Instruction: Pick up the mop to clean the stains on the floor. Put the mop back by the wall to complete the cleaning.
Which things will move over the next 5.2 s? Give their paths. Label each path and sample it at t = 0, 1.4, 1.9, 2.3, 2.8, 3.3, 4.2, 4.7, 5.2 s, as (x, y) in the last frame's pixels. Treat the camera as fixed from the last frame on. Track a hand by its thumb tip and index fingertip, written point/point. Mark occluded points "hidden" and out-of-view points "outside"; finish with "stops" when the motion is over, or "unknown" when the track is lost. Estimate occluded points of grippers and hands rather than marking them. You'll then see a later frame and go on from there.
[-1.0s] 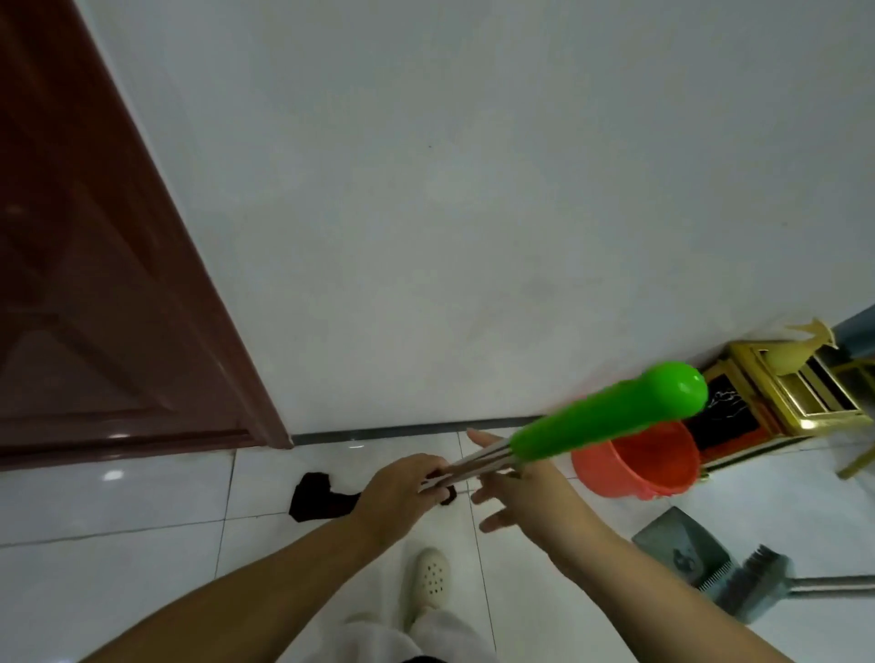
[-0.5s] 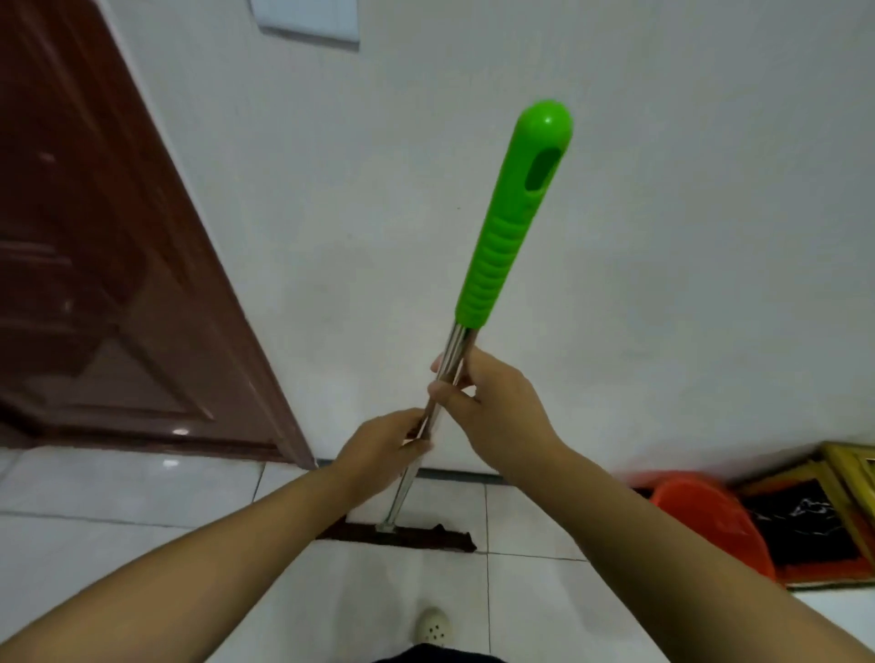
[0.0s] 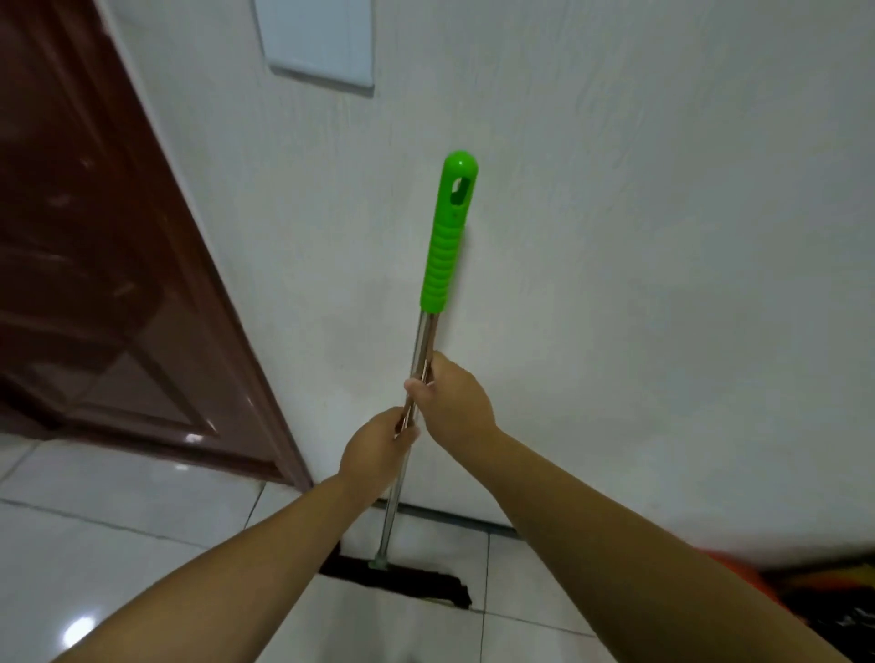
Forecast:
flat mop with green grip: (418, 369) (398, 428) stops
left hand: (415, 425)/(416, 436) (411, 528)/(412, 514) outside outside outside outside outside outside outside
right hand: (410, 377)/(417, 383) (461, 580)/(459, 567) outside unknown

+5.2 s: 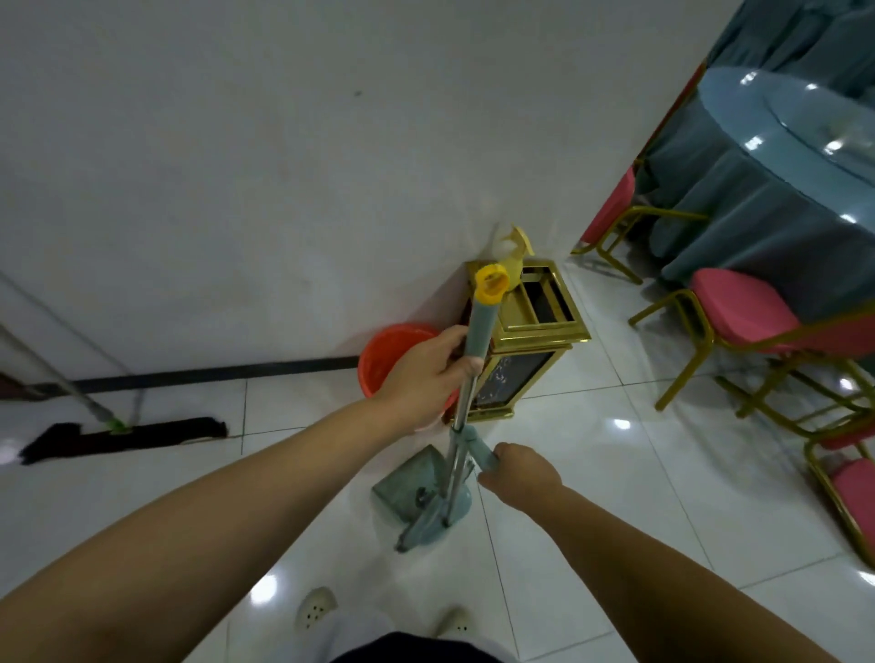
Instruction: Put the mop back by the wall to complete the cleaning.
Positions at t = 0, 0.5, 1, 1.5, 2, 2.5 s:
gray-green broom and dustpan set: (459, 431) (306, 383) (267, 314) (268, 263) (261, 243) (231, 251)
left hand: (482, 356)/(486, 343) (270, 287)/(275, 262) (236, 224)/(232, 197) (252, 186)/(247, 167) (244, 177)/(239, 152) (236, 273)/(243, 260)
right hand: (482, 470)/(490, 469) (328, 406)/(337, 404) (312, 321)/(319, 325) (313, 272)/(315, 274) (330, 266)/(332, 266) (331, 312)/(333, 308)

